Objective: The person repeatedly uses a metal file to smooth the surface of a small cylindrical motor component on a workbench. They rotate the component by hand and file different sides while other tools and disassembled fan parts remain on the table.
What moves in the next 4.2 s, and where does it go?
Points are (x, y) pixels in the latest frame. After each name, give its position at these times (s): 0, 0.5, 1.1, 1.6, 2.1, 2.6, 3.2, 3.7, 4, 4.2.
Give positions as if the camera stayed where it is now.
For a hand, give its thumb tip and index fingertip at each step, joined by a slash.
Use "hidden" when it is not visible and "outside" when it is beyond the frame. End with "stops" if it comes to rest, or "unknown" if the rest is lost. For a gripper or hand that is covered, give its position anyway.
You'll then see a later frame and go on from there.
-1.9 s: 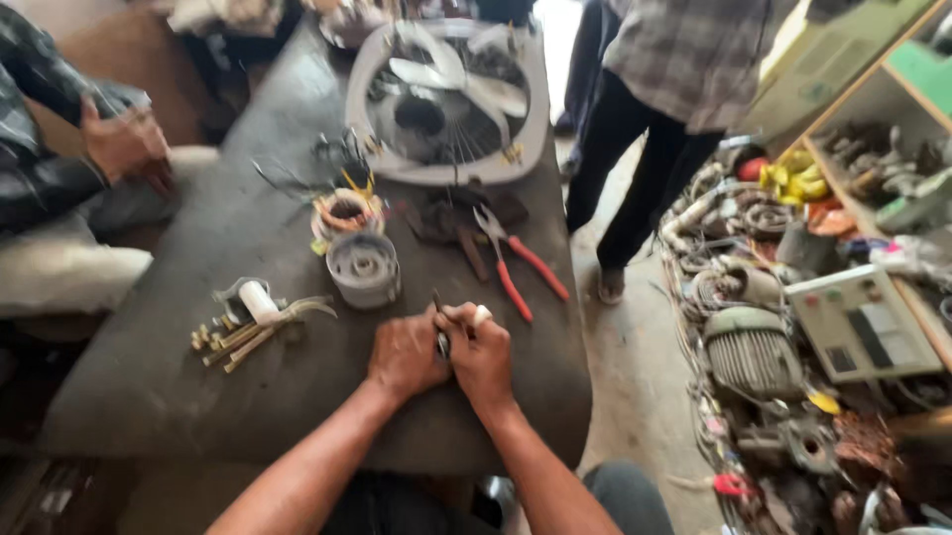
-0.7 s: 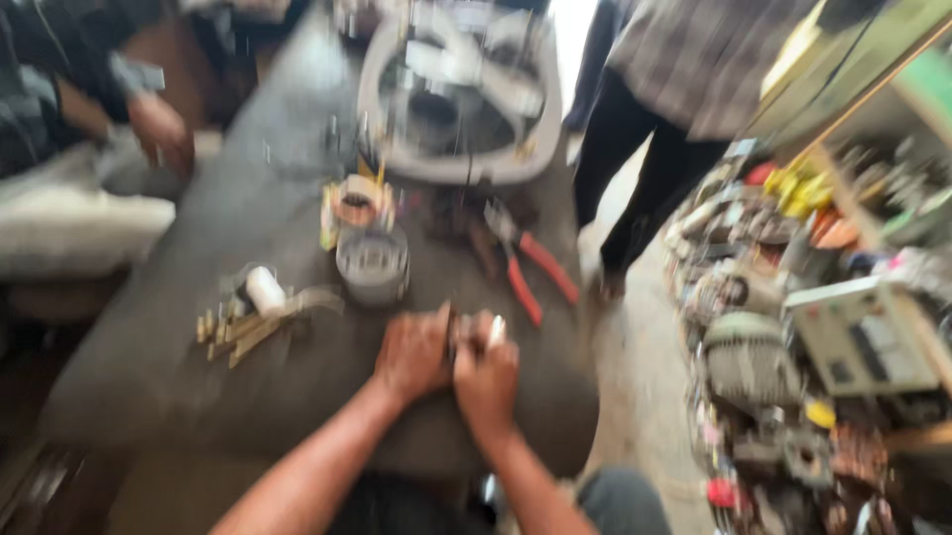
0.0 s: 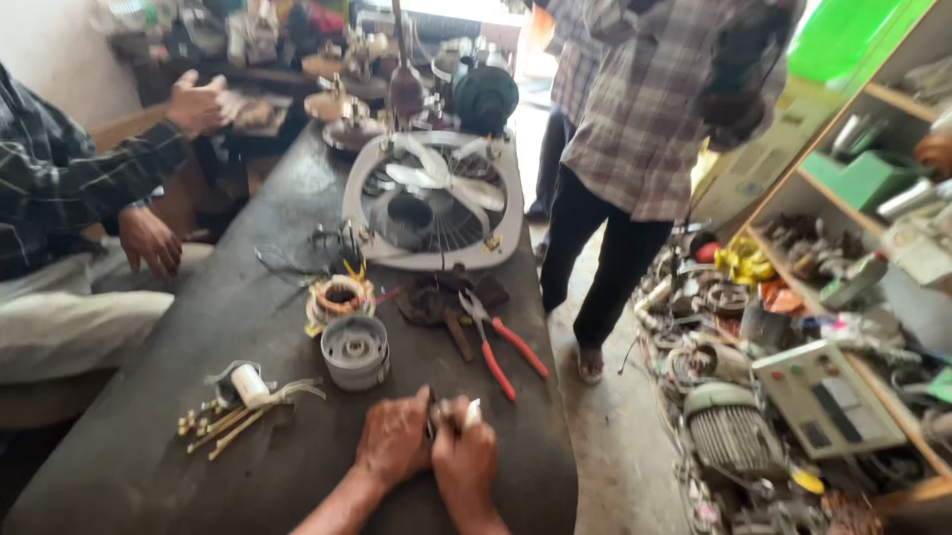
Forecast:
flat metal file: (445, 415) (442, 424) (442, 422) (441, 421) (434, 401) (430, 398) (428, 395) (438, 418) (434, 404) (435, 425)
left hand: (436, 426)/(426, 386) (438, 424)/(429, 405) (437, 425)/(428, 403) (434, 427)/(426, 394) (441, 437)/(426, 394) (437, 438)/(421, 391) (435, 433)/(420, 410) (434, 430)/(425, 388) stops

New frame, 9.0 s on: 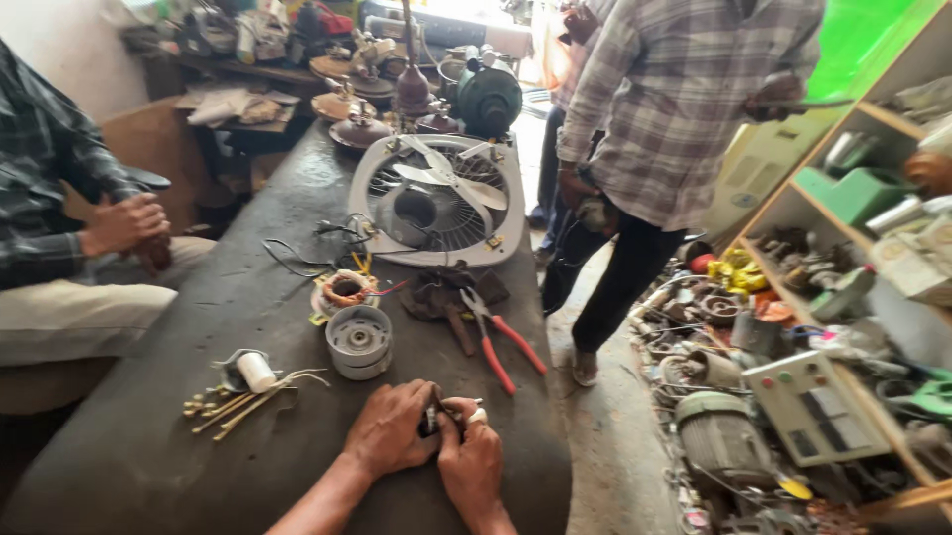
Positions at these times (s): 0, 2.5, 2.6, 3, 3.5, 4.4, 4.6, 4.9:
flat metal file: (448, 413) hidden hidden (465, 408) (435, 403) (424, 387) (437, 411) (430, 398)

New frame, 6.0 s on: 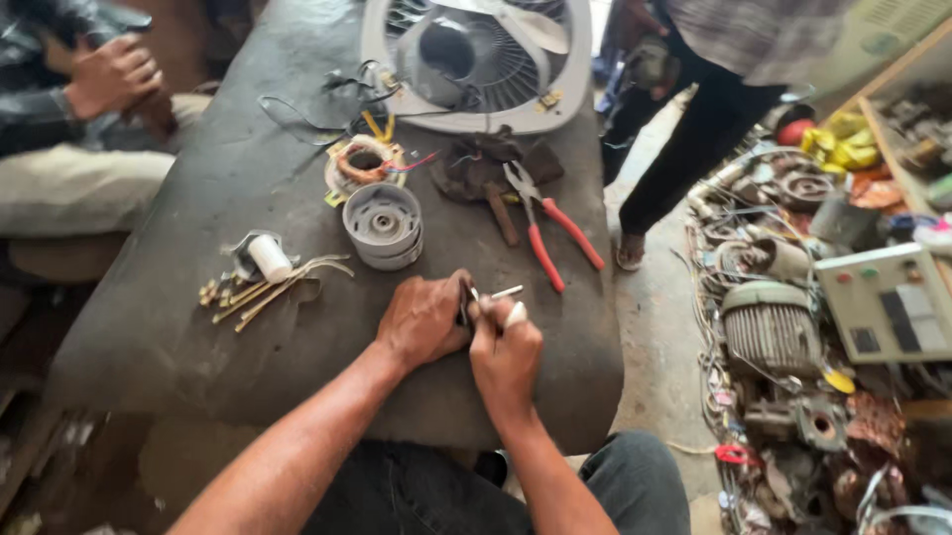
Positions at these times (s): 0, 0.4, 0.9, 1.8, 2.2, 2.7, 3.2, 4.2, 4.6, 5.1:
flat metal file: (474, 305) (465, 280) (462, 271) (469, 278) (478, 294) (478, 299) (467, 280) (472, 304) (464, 279) (463, 280)
left hand: (469, 320)/(460, 291) (468, 324)/(461, 292) (462, 320)/(455, 288) (465, 320)/(460, 276) (465, 317)/(459, 284) (469, 311)/(459, 286) (465, 316)/(457, 280) (463, 302)/(457, 283) (465, 311)/(458, 287) (465, 311)/(457, 287)

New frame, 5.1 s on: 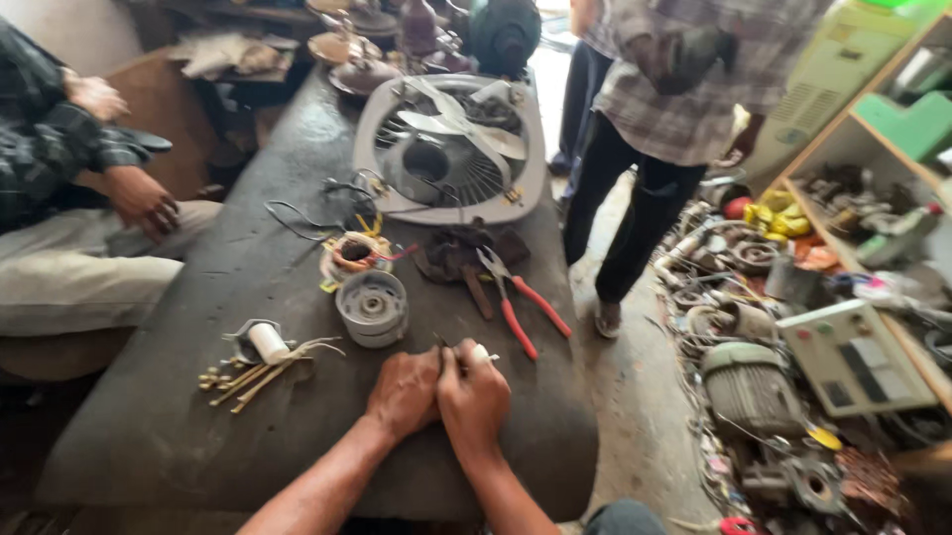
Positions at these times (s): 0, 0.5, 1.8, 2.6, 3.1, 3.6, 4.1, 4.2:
flat metal file: (448, 355) (456, 373) (451, 353) (455, 363) (463, 371) (451, 361) (443, 353) (448, 359)

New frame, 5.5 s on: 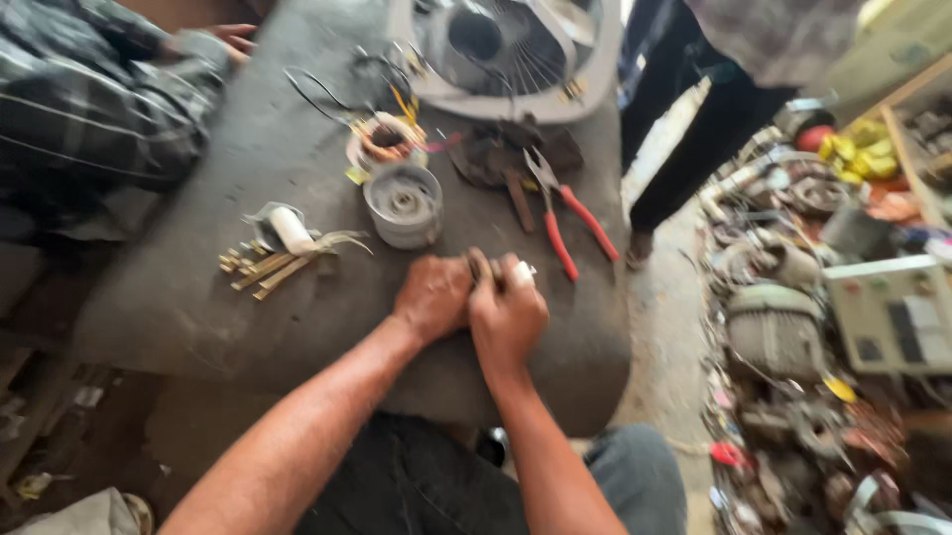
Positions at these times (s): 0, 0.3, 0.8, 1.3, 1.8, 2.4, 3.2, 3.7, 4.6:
flat metal file: (480, 267) (481, 265) (488, 287) (488, 288) (478, 266) (487, 291) (527, 303) (504, 294) (491, 299)
left hand: (482, 292)/(470, 277) (483, 289)/(474, 275) (482, 283)/(473, 273) (481, 280)/(474, 269) (481, 286)/(471, 275) (491, 291)/(473, 270) (506, 315)/(482, 279) (494, 304)/(480, 272) (483, 298)/(473, 279)
right hand: (485, 270)/(493, 285) (486, 266)/(493, 279) (485, 269)/(490, 279) (486, 273)/(489, 284) (484, 266)/(490, 278) (486, 287)/(492, 302) (529, 316)/(533, 306) (501, 297)/(505, 303) (487, 281)/(493, 283)

